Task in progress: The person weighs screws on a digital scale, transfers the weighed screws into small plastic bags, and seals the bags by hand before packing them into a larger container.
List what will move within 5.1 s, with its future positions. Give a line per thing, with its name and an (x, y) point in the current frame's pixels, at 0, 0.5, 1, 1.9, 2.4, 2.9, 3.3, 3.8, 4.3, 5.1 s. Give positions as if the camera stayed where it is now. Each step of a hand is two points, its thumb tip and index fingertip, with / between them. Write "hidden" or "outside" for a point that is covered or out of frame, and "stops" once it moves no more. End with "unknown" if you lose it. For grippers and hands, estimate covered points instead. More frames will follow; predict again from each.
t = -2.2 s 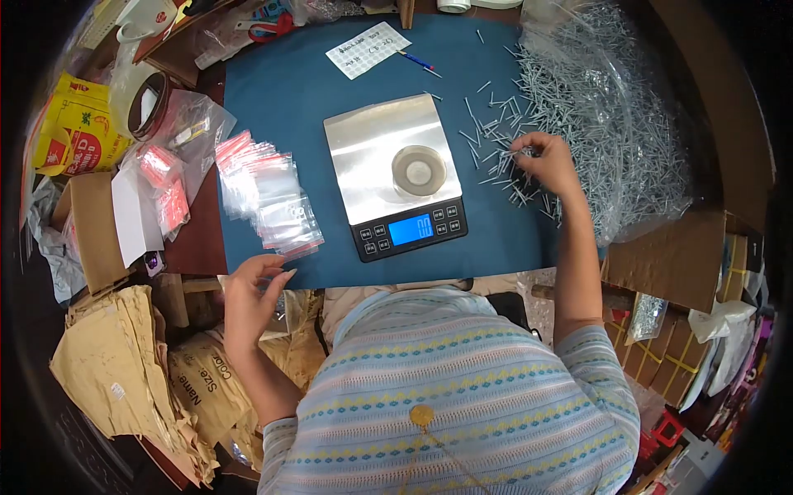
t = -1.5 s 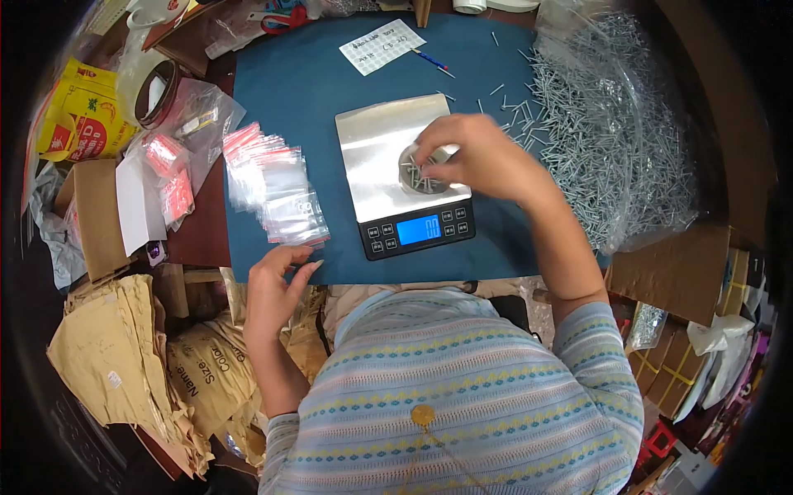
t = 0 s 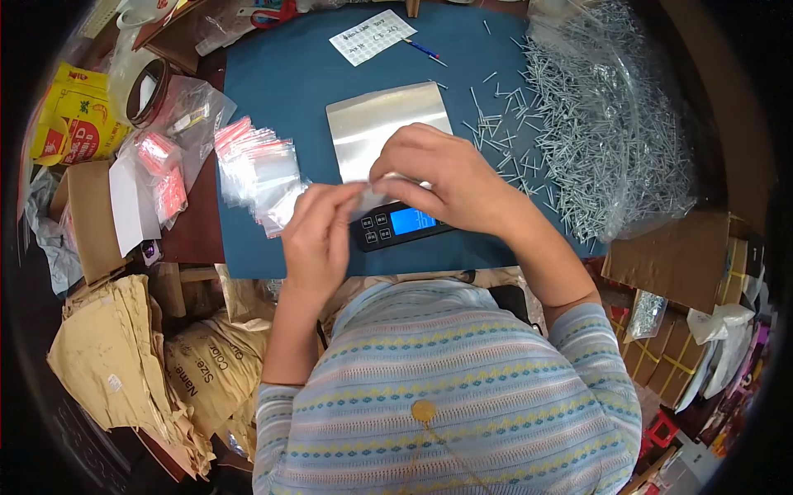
small clear plastic cup: (416, 154) (416, 154) (416, 154) (431, 165) (424, 140) (419, 151) stops
small clear zip bag: (370, 198) (388, 202) (351, 212) (396, 181) (391, 184) (386, 214) (390, 245) (436, 265) (285, 295) hidden
handful of silver screws: hidden hidden (413, 159) (426, 167) (388, 185) (378, 219) (379, 247) (432, 268) (287, 299) hidden
left hand: (350, 201)/(359, 185) (396, 228)/(376, 228) (354, 220)/(346, 220) (388, 212)/(394, 203) (381, 199)/(380, 194) (394, 220)/(387, 199) (407, 249)/(405, 238) (412, 271)/(404, 267) (282, 297)/(276, 293) (170, 145)/(140, 158)
right hand: (384, 193)/(381, 176) (402, 178)/(410, 175) (424, 160)/(441, 152) (431, 195)/(407, 149) (428, 174)/(431, 116) (418, 206)/(420, 204) (415, 255)/(434, 240) (450, 286)/(477, 270) (519, 205)/(520, 196) (518, 209)/(515, 205)

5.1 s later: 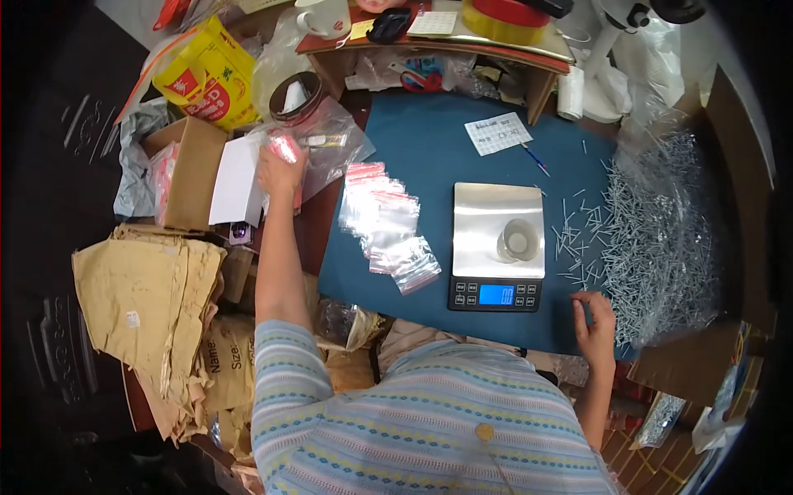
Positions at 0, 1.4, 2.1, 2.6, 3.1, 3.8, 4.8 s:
wrapped pack of red-striped zip bags: (283, 152) (626, 352) (647, 364) (663, 360) (665, 346) (660, 323) (653, 320)
large clear plastic bag of screws: (667, 229) (667, 229) (669, 251) (679, 250) (673, 244) (680, 249) (680, 249)
left hand: (300, 153)/(267, 149) (591, 349)/(609, 326) (613, 359)/(638, 347) (637, 359)/(654, 349) (640, 351)/(651, 340) (636, 328)/(648, 315) (626, 315)/(641, 302)
right hand: (579, 303)/(577, 300) (626, 343)/(645, 346) (643, 356)/(646, 350) (637, 361)/(648, 365) (631, 349)/(640, 339) (631, 327)/(640, 317) (662, 422)/(672, 413)

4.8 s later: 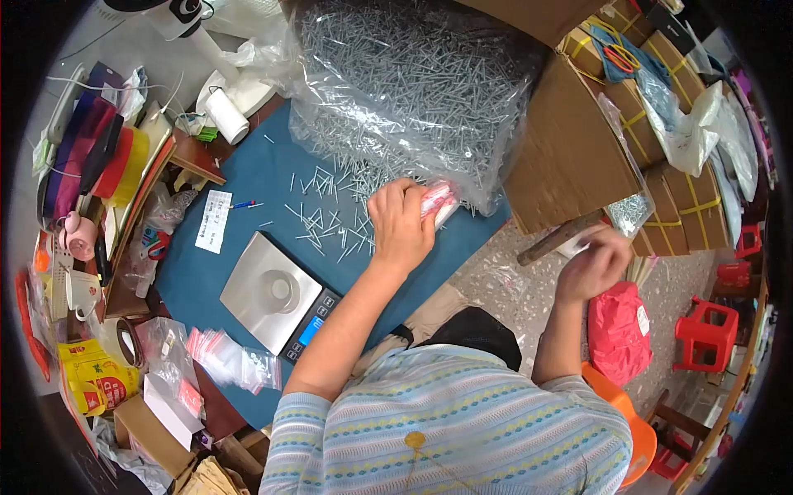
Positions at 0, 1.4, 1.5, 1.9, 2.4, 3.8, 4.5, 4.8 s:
wrapped pack of red-striped zip bags: (437, 200) (386, 176) (350, 163) (336, 186) (456, 209) (366, 180) (278, 207) (255, 217)
large clear plastic bag of screws: (409, 97) (411, 91) (411, 88) (413, 93) (408, 102) (409, 101) (418, 95) (417, 81)
large open cardboard box: (496, 68) (488, 58) (490, 57) (489, 60) (490, 64) (492, 65) (497, 56) (481, 33)
left hand: (429, 214)/(424, 189) (370, 178)/(366, 168) (342, 167)/(336, 156) (341, 191)/(327, 182) (448, 218)/(451, 208) (365, 183)/(354, 176) (277, 203)/(279, 179) (246, 212)/(270, 176)
right hand: (600, 247)/(600, 228) (491, 172)/(502, 158) (490, 170)/(503, 154) (493, 176)/(499, 158) (495, 226)/(502, 211) (360, 224)/(369, 175) (540, 181)/(534, 167) (493, 170)/(502, 151)

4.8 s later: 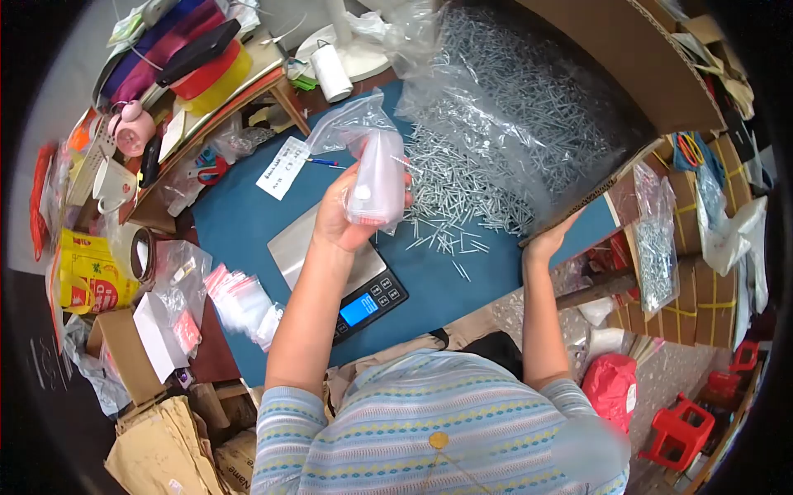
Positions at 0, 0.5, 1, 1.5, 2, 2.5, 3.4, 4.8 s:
small clear zip bag: (269, 325) (269, 325) (269, 325) (269, 325) (269, 325) (269, 325) (284, 319) (277, 327)
wrapped pack of red-striped zip bags: (377, 176) (366, 196) (389, 215) (289, 238) (155, 297) (180, 297) (177, 304) (177, 304)
large open cardboard box: (595, 93) (596, 90) (437, 91) stops
handful of silver screws: hidden hidden hidden hidden hidden (447, 166) (361, 211) (330, 258)
single silver screw: (401, 161) (390, 195) (418, 225) (468, 195) hidden hidden hidden hidden
left hand: (363, 167)/(392, 144) (340, 161)/(418, 157) (372, 183)/(425, 170) (256, 226)/(313, 200) (149, 297)/(148, 297) (184, 295)/(168, 296) (312, 344)/(299, 330) (278, 334)/(275, 340)
right hand: (569, 215)/(577, 201) (576, 213)/(584, 198) (420, 253)/(436, 217) (474, 199)/(475, 191) (430, 164)/(435, 144) (441, 179)/(427, 151) (356, 217)/(337, 212) (386, 218)/(382, 208)

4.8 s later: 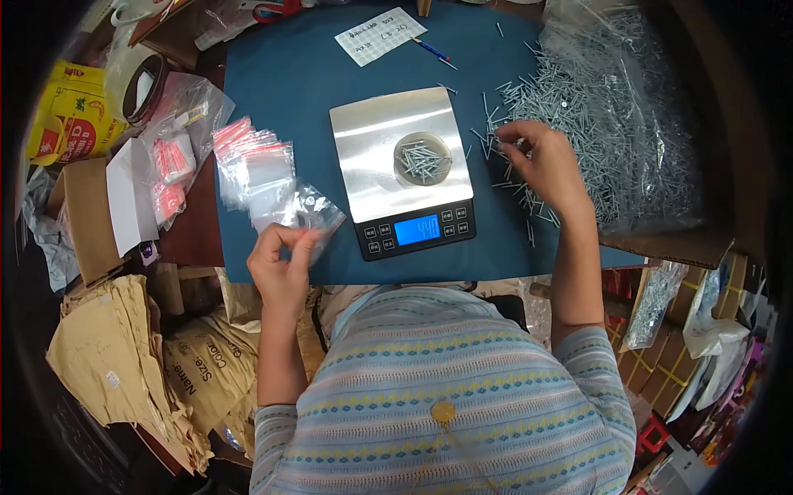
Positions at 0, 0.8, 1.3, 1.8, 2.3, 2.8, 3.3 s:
small clear plastic cup: (423, 158) (423, 158) (423, 158) (423, 158) (438, 171) (425, 148) (421, 160)
small clear zip bag: (313, 223) (338, 244) (438, 274) (365, 228) (402, 195) (384, 191) (397, 228)
handful of silver screws: (421, 160) (421, 160) (421, 160) (421, 160) (434, 173) (382, 191) (384, 237)
left hand: (310, 232)/(303, 238) (349, 243)/(336, 240) (428, 284)/(413, 271) (345, 237)/(332, 245) (404, 228)/(400, 217) (379, 209)/(373, 206) (404, 249)/(397, 228)
right hand: (504, 148)/(502, 135) (474, 119)/(478, 114) (431, 246)/(438, 251) (445, 191)/(446, 125) (432, 202)/(412, 154) (427, 184)/(437, 118) (425, 237)/(430, 233)

